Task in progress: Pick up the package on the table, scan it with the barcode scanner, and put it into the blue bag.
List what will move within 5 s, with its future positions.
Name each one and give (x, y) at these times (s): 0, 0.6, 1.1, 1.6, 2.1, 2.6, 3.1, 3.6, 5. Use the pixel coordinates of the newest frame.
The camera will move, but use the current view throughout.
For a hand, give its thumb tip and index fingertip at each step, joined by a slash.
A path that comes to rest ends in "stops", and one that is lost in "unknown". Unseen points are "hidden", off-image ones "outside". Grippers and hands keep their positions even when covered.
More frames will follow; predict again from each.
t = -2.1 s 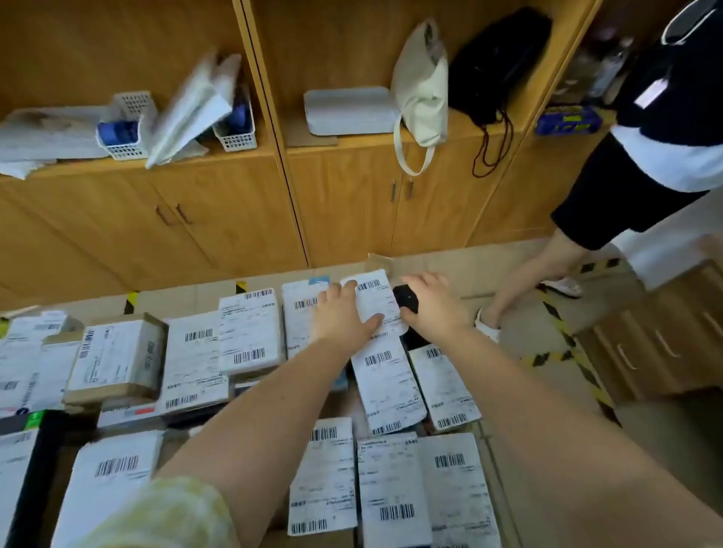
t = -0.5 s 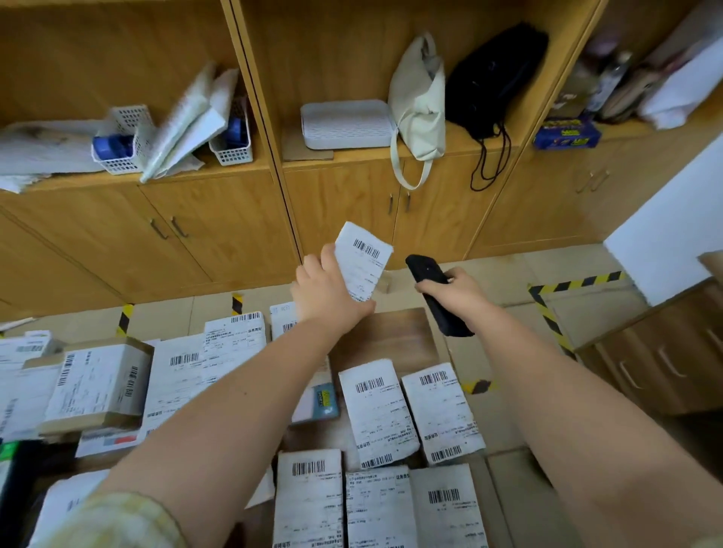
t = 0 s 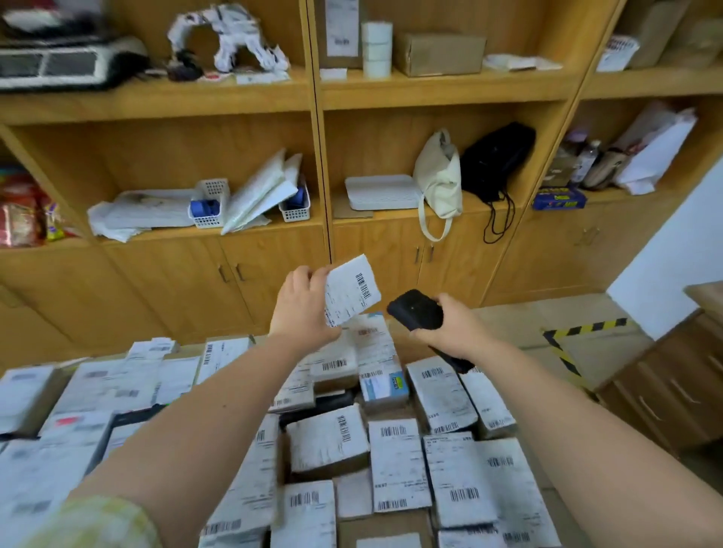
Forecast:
black handheld barcode scanner: (425, 322) (347, 361) (394, 336) (505, 381) outside hidden hidden hidden outside
small box with white label: (349, 290) (263, 340) (306, 316) (407, 327) (601, 458) outside hidden hidden outside
left hand: (344, 327)/(323, 266) (253, 377)/(249, 302) (307, 355)/(279, 287) (405, 366)/(380, 296) (582, 503)/(551, 397) outside unknown
right hand: (410, 333)/(428, 311) (352, 392)/(357, 333) (389, 367)/(409, 316) (481, 412)/(533, 373) outside unknown

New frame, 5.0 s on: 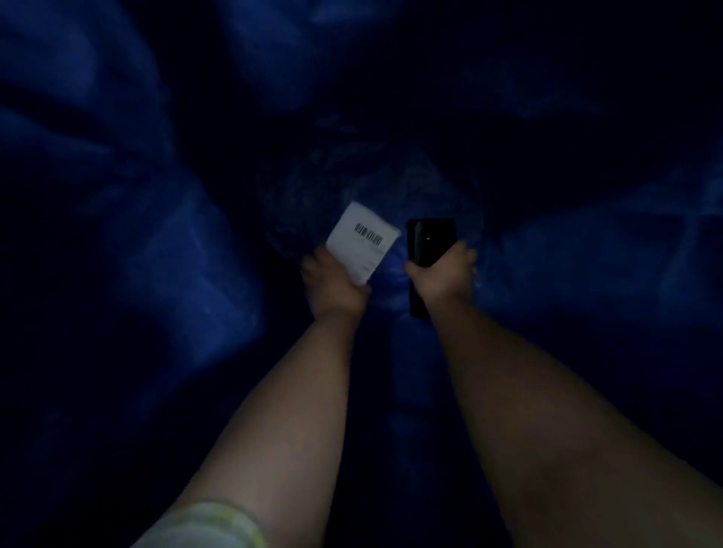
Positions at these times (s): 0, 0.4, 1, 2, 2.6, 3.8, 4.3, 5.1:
black handheld barcode scanner: (430, 254) (445, 247) (517, 266) (623, 227) hidden hidden hidden hidden
small box with white label: (360, 242) (365, 238) (424, 227) (441, 258) (441, 258) hidden hidden hidden
left hand: (364, 286)/(325, 251) (366, 270)/(334, 239) (417, 266)/(394, 216) (497, 207)/(470, 63) unknown
right hand: (404, 260)/(452, 246) (421, 256)/(464, 238) (486, 265)/(530, 254) (571, 247)/(691, 203) unknown

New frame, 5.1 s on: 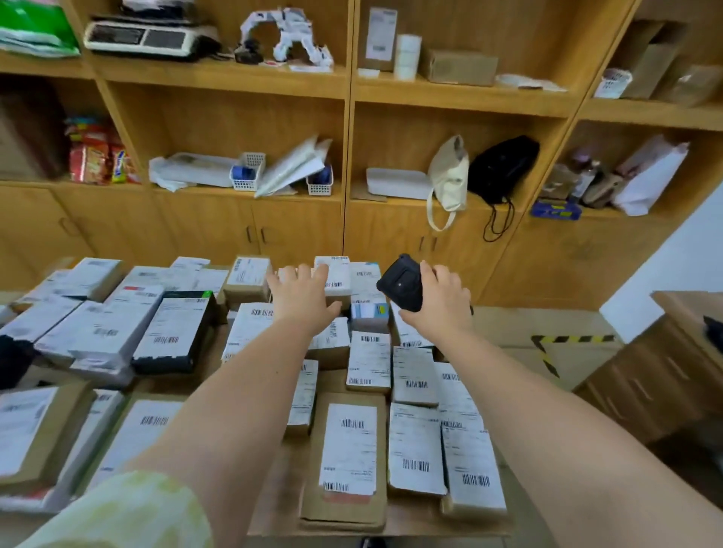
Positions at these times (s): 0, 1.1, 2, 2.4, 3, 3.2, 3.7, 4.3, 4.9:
black handheld barcode scanner: (403, 285) (400, 295) (413, 264) (415, 218) (384, 230) (385, 228) (384, 229) (396, 313) outside
long blue and white box: (366, 294) (366, 294) (377, 281) (374, 213) (317, 215) (313, 214) (315, 218) (360, 292) outside
left hand: (341, 299)/(321, 265) (387, 316)/(357, 299) (388, 290)/(356, 272) (368, 245)/(344, 191) (297, 258)/(289, 199) (293, 257)/(284, 198) (301, 261)/(286, 204) (341, 332)/(321, 278) outside/(547, 523)
right hand: (402, 307)/(424, 260) (392, 309)/(413, 288) (401, 278)/(422, 260) (402, 234)/(426, 212) (381, 253)/(392, 206) (382, 250)/(392, 203) (381, 250)/(394, 207) (374, 326)/(402, 310) outside

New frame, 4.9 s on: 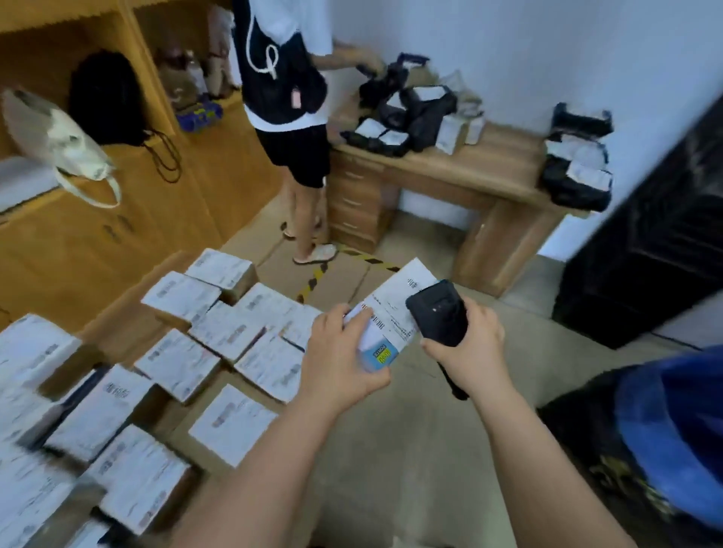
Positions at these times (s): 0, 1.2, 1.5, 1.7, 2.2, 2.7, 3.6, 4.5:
black handheld barcode scanner: (438, 318) outside outside outside (677, 513) (636, 503) outside outside
long blue and white box: (390, 313) outside outside (712, 426) (645, 489) (631, 493) (647, 477) (647, 477)
left hand: (390, 368)/(369, 307) outside outside (705, 442)/(696, 414) (629, 487)/(635, 470) (603, 484)/(614, 471) outside outside
right hand: (419, 339)/(446, 303) outside outside (719, 446)/outside (661, 496)/(689, 528) (623, 490)/(641, 514) outside outside

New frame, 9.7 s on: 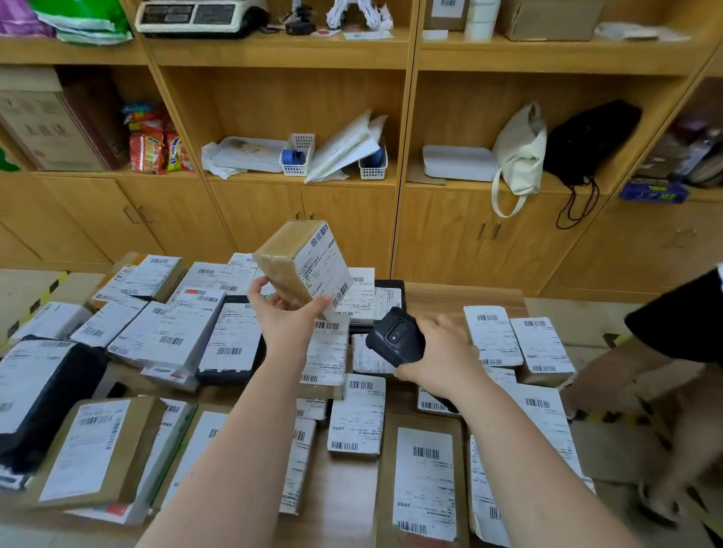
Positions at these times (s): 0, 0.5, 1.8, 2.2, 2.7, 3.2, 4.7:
black handheld barcode scanner: (398, 340) (425, 342) hidden hidden hidden hidden outside
brown cardboard box with white label: (305, 267) (348, 286) hidden hidden hidden hidden outside
left hand: (329, 300)/(276, 276) (350, 306)/(320, 300) unknown
right hand: (396, 366)/(406, 321) (410, 370)/(435, 331) unknown

